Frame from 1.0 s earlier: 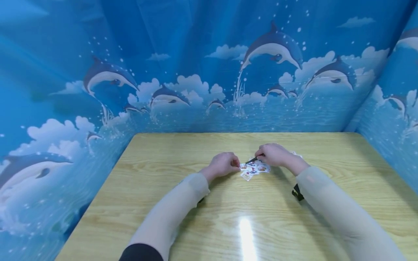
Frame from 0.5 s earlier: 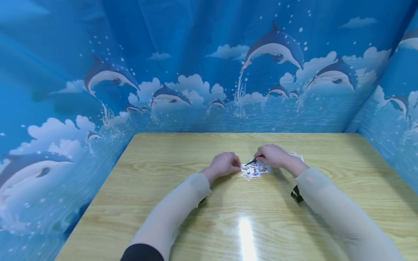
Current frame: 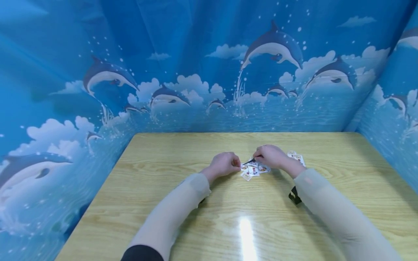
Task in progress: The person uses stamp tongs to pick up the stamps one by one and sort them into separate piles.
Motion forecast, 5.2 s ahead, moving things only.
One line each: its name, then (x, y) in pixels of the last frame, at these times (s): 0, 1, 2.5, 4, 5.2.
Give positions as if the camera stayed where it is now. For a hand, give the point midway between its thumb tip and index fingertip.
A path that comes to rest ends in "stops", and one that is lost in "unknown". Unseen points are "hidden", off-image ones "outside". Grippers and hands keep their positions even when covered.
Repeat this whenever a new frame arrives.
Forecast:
black stamp tongs: (250, 162) (249, 160) (249, 163) (226, 156) (207, 158)
small white stamp with orange picture: (246, 167) (244, 167) (242, 169) (222, 162) (204, 164)
left hand: (239, 169) (240, 175) (237, 174) (209, 164) (173, 163)
right hand: (254, 159) (253, 159) (253, 161) (230, 154) (210, 156)

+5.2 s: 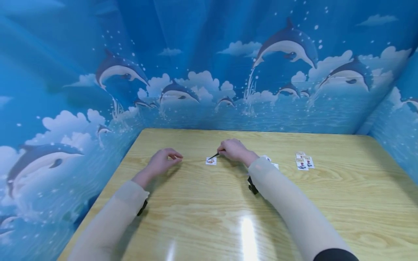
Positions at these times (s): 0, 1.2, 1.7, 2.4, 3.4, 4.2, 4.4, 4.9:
black stamp tongs: (214, 156) (241, 152) (268, 160) (277, 166) (278, 157) stops
left hand: (181, 159) (219, 161) (242, 177) (253, 172) (258, 171) stops
right hand: (218, 154) (246, 151) (273, 160) (282, 167) (283, 159) (280, 157) stops

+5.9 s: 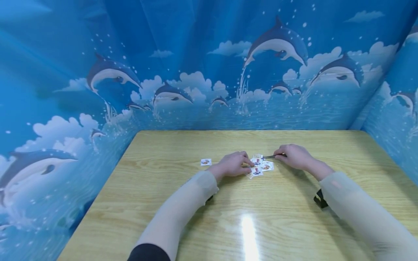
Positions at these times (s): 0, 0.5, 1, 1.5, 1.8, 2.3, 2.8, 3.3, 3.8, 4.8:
black stamp tongs: (270, 157) (268, 157) (267, 157) (266, 157) (272, 152) (296, 150) (322, 158) (315, 161) (318, 160) (284, 156)
white stamp with purple figure: (257, 160) (257, 160) (258, 160) (258, 159) (263, 155) (284, 153) (312, 163) (307, 166) stops
right hand: (274, 157) (273, 157) (271, 157) (271, 156) (278, 152) (301, 150) (328, 157) (322, 160) (324, 160) (291, 155)

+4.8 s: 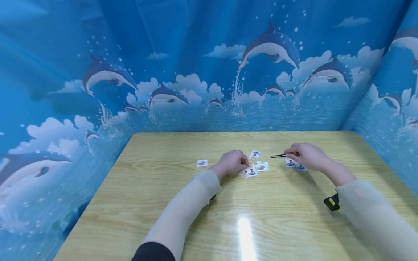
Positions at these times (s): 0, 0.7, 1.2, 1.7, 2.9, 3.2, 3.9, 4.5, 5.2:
black stamp tongs: (279, 156) (261, 163) (260, 162) (260, 163) (259, 165) (259, 165) (264, 162) (283, 162) (301, 165)
white stamp with purple figure: (251, 171) (251, 171) (251, 171) (251, 171) (252, 171) (251, 171) (256, 169) (273, 167) (290, 168)
right hand: (285, 155) (267, 161) (266, 160) (266, 162) (265, 163) (265, 163) (270, 161) (289, 161) (307, 165)

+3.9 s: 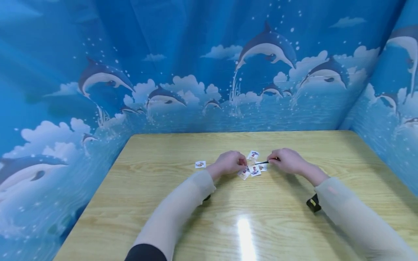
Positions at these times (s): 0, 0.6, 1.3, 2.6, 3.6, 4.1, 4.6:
black stamp tongs: (263, 162) (281, 162) (299, 165) (311, 163) (262, 165) (255, 166) (255, 166)
white stamp with purple figure: (255, 170) (271, 168) (288, 169) (292, 165) stops
right hand: (268, 161) (287, 162) (305, 164) (317, 164) (267, 165) (260, 164) (260, 165)

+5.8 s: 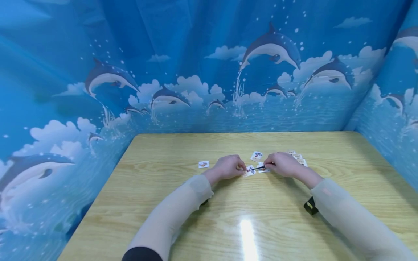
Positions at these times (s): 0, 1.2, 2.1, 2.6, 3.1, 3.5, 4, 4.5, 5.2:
black stamp tongs: (259, 168) (258, 171) (257, 173) (256, 170) (258, 169) (280, 166) (308, 166) (316, 169) (318, 167)
white stamp with purple figure: (250, 171) (249, 174) (245, 174) (245, 174) (249, 174) (270, 171) (296, 171) (304, 173) (304, 173)
left hand: (245, 173) (243, 172) (244, 172) (245, 174) (245, 172) (253, 171) (260, 168) stops
right hand: (265, 166) (264, 169) (261, 173) (260, 170) (264, 168) (286, 166) (314, 166) (323, 168) (325, 167)

